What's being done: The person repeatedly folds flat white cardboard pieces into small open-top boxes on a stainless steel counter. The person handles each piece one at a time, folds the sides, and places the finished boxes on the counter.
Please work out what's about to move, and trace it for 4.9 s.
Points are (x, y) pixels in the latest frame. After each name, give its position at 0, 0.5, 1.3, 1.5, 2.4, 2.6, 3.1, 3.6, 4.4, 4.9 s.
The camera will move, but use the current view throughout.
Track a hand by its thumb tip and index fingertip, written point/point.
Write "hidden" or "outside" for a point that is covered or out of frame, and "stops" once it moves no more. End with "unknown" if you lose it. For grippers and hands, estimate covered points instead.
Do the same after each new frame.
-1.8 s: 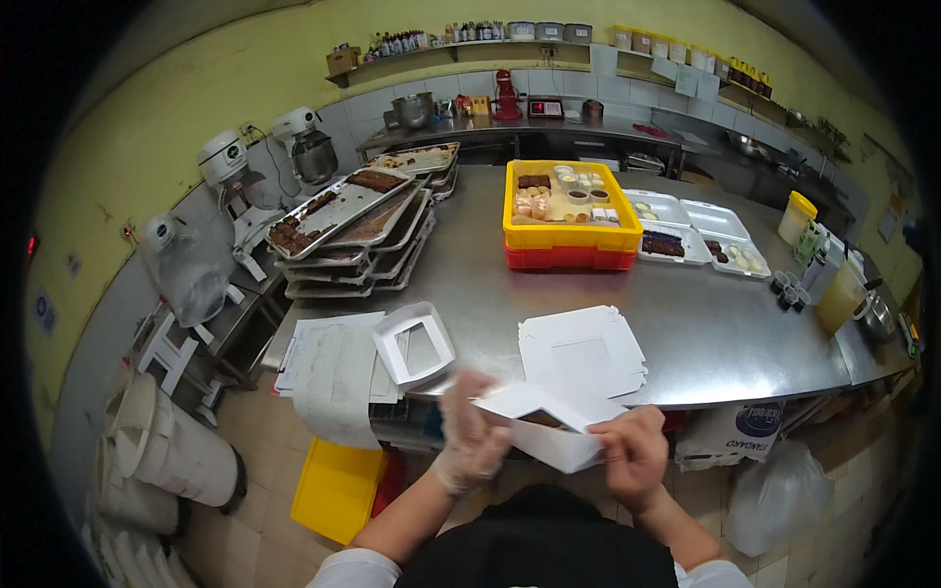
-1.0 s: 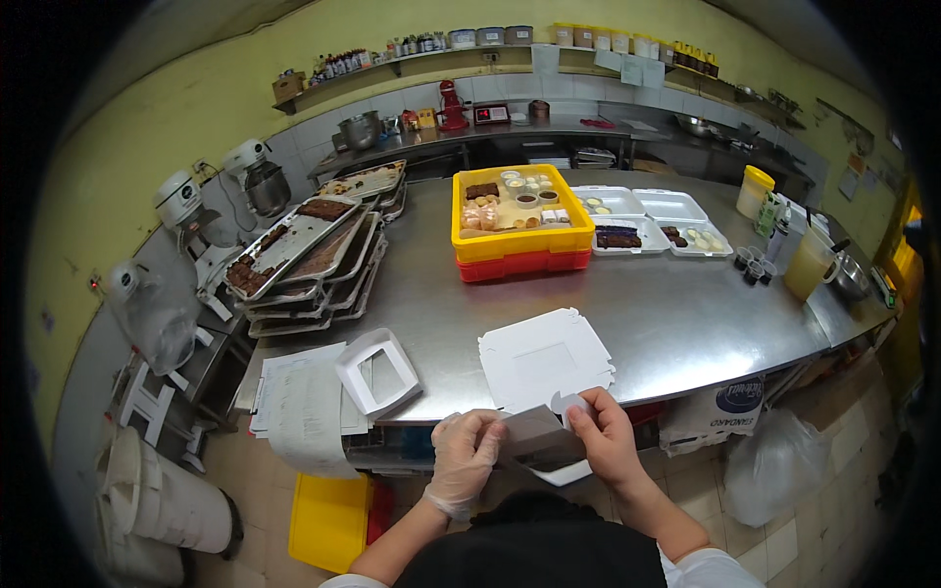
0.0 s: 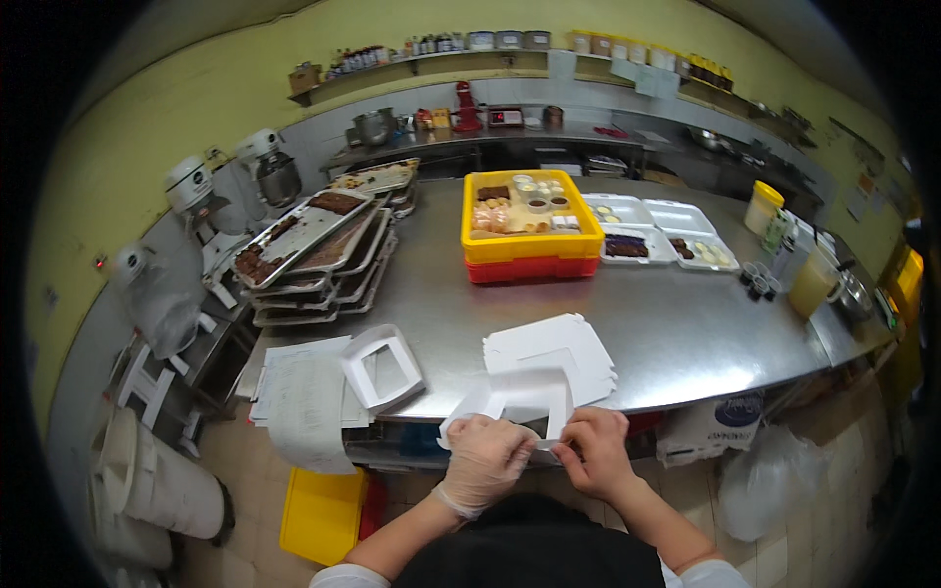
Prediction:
white cardboard window box: (518, 409) (530, 419) (511, 437) (513, 432) (510, 409) (501, 409) (370, 359) (376, 348) (384, 359) (384, 359)
white cardboard window box: (551, 353) (551, 353) (551, 353) (551, 353) (551, 353) (551, 353) (551, 353) (543, 375) (771, 455) (757, 473)
left hand: (533, 449)/(530, 446) (453, 470)/(439, 425) (495, 459)/(460, 402) (499, 469)/(479, 415) (518, 492)/(558, 448) (516, 496)/(549, 442) (396, 432)/(387, 425) (433, 404)/(416, 373) (723, 450)/(722, 438) (717, 492)/(710, 475)
right hand: (553, 453)/(562, 442) (570, 449)/(572, 441) (533, 461)/(536, 463) (531, 463)/(534, 466) (541, 479)/(530, 468) (526, 478)/(516, 470) (570, 441)/(565, 404) (587, 400)/(582, 389) (772, 470)/(767, 450) (758, 467)/(766, 458)

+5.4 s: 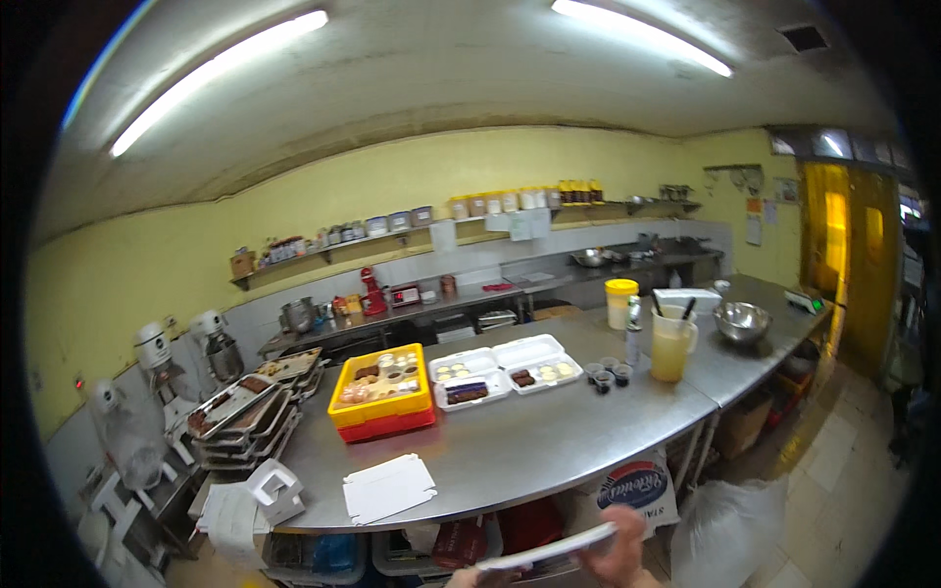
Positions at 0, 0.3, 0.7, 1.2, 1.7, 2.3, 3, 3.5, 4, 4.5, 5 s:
white cardboard window box: (547, 550) (551, 570) (537, 553) outside (526, 547) (523, 552) (527, 540) (500, 538) (500, 548) (485, 551) (445, 529)
left hand: (505, 578)/(514, 563) (491, 544)/(498, 541) (493, 543)/(488, 535) outside (505, 538)/(510, 542) (520, 550)/(524, 552) (525, 552)/(524, 556) (530, 557)/(524, 559) (452, 536)/(449, 517) (499, 565)/(487, 557) (474, 572)/(478, 549)
right hand: (571, 550)/(602, 515) (600, 570)/(587, 555) (577, 562)/(589, 546) outside (555, 525)/(558, 532) (553, 540)/(561, 542) (554, 553)/(559, 550) (547, 555)/(554, 549) (552, 554)/(551, 550) (528, 563)/(527, 559) (504, 562)/(510, 565)

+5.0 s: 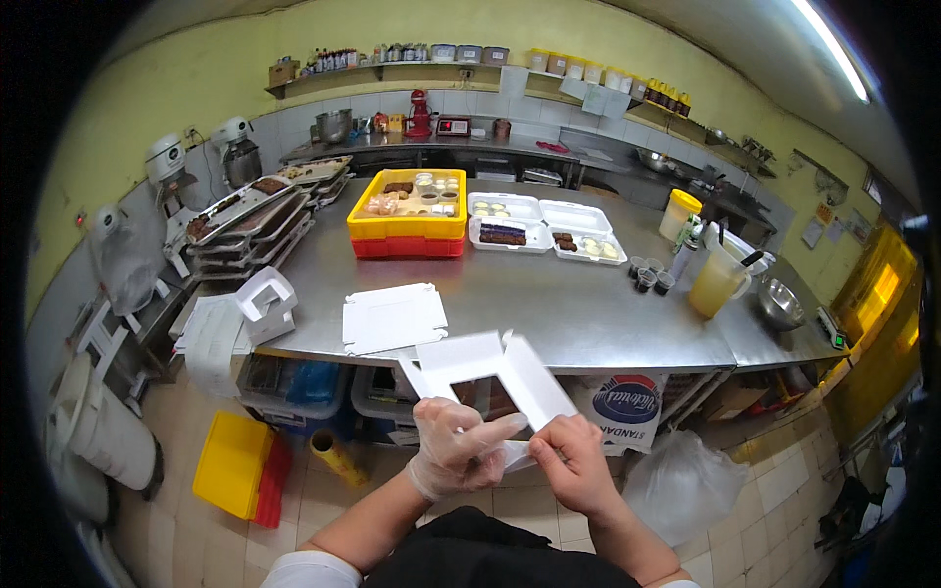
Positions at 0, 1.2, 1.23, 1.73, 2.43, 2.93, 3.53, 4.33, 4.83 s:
white cardboard window box: (488, 394) (547, 431) (549, 431) (536, 439) (537, 413) (493, 402) (519, 443) (525, 411) (527, 411)
left hand: (491, 451)/(512, 426) (484, 404)/(499, 399) (488, 405)/(501, 404) (513, 413)/(506, 419) (528, 434)/(519, 433) (520, 427)/(510, 425) (499, 426)/(495, 417) (521, 469)/(553, 445) (524, 476)/(562, 457)
right hand: (529, 447)/(532, 453) (620, 427)/(606, 415) (619, 423)/(604, 411) (566, 424)/(571, 426) (570, 433)/(584, 433) (529, 441)/(540, 429) (534, 457)/(534, 445) (539, 453)/(536, 456) (526, 468)/(518, 462)

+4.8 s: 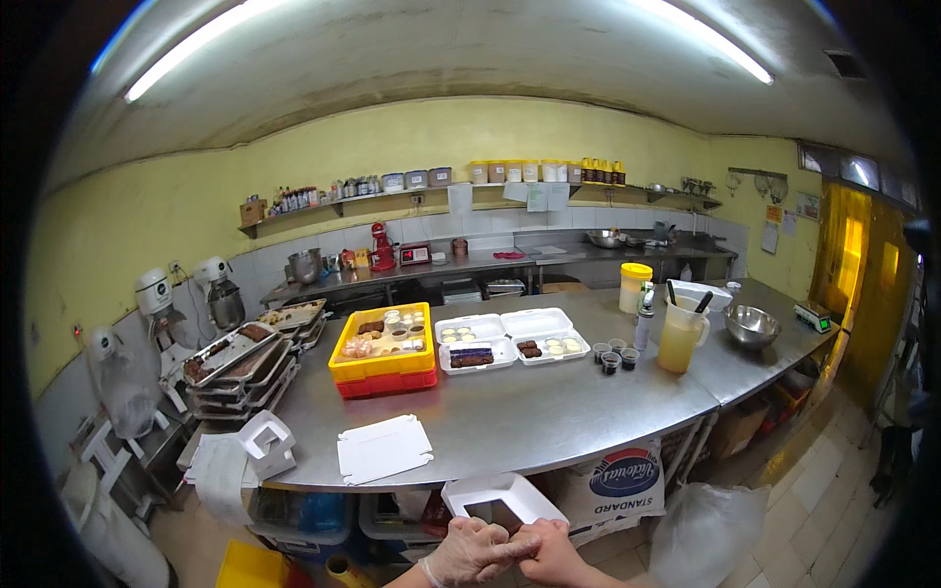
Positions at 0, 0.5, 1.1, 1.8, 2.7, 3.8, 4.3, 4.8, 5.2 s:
white cardboard window box: (500, 509) (461, 496) (258, 419) (256, 417) (259, 424) stops
white cardboard window box: (384, 448) (384, 448) (384, 448) (395, 450) (462, 426) hidden (546, 549) (550, 553) (554, 556)
left hand: (511, 562)/(538, 540) (476, 551)/(467, 544) (281, 452)/(276, 442) (294, 436)/(288, 422) (389, 442)/(401, 439) outside (504, 544)/(512, 547) (524, 570)/(530, 569) (523, 579)/(526, 574)
right hand: (516, 557)/(509, 552) (485, 540)/(478, 530) (433, 461)/(440, 439) (445, 451)/(456, 450) (540, 450)/(545, 445) outside (576, 568)/(572, 564) (541, 575)/(547, 568) outside

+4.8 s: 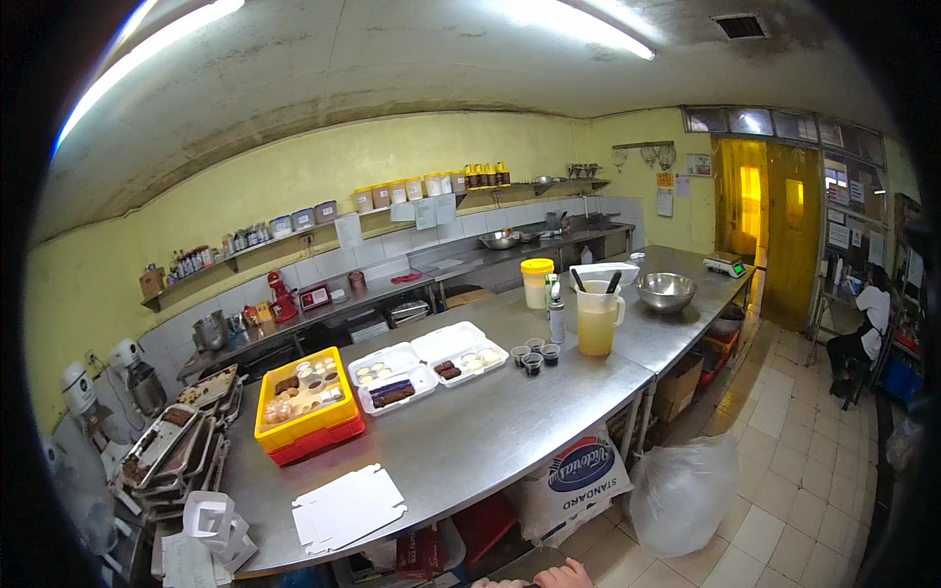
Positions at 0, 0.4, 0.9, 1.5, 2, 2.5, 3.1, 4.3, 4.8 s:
white cardboard window box: (536, 567) (541, 569) (546, 572) (561, 559) (574, 547) hidden hidden (531, 573) (553, 575)
left hand: outside/(523, 587) outside (512, 572)/(515, 561) outside (500, 559)/(476, 522) outside/(530, 584) outside (515, 573)/(516, 563) outside
right hand: outside/(538, 582) outside (580, 584)/outside outside (634, 530)/(622, 529) outside/(546, 580) outside (570, 580)/(575, 582) (578, 569)/(578, 572)

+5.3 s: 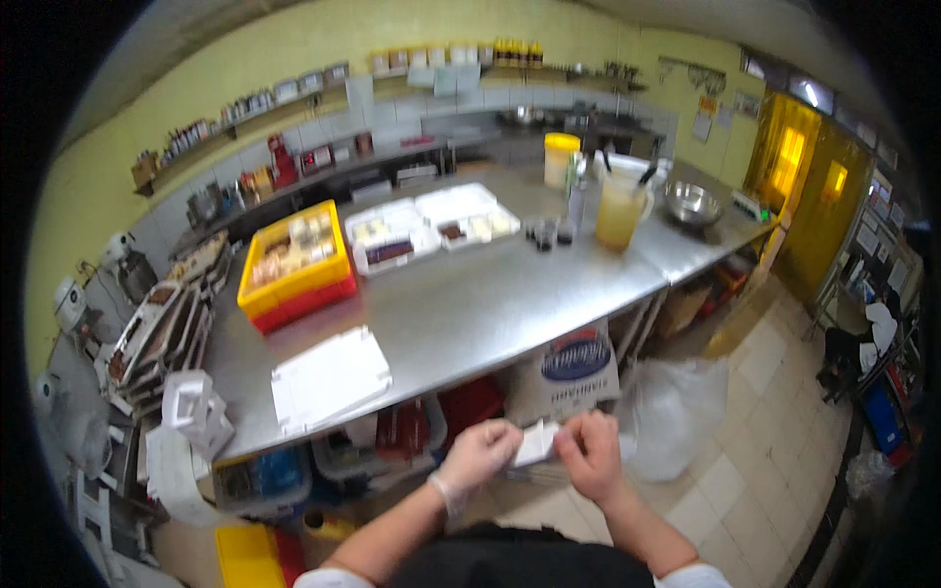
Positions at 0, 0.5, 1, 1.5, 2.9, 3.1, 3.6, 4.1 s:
white cardboard window box: (537, 442) (531, 466) (534, 453) (497, 460) (459, 482) (463, 471) (518, 471) (523, 447)
left hand: (516, 439)/(519, 447) (513, 446)/(515, 459) (513, 462)/(507, 465) (519, 486)/(513, 484) (521, 479)/(525, 460) (531, 489)/(542, 460) (519, 485)/(536, 458) (517, 505)/(532, 463)
right hand: (556, 440)/(566, 446) (558, 453)/(563, 456) (538, 465)/(549, 467) (526, 496)/(529, 491) (544, 493)/(540, 492) (538, 490)/(535, 492) (523, 483)/(521, 481) (510, 492)/(510, 485)

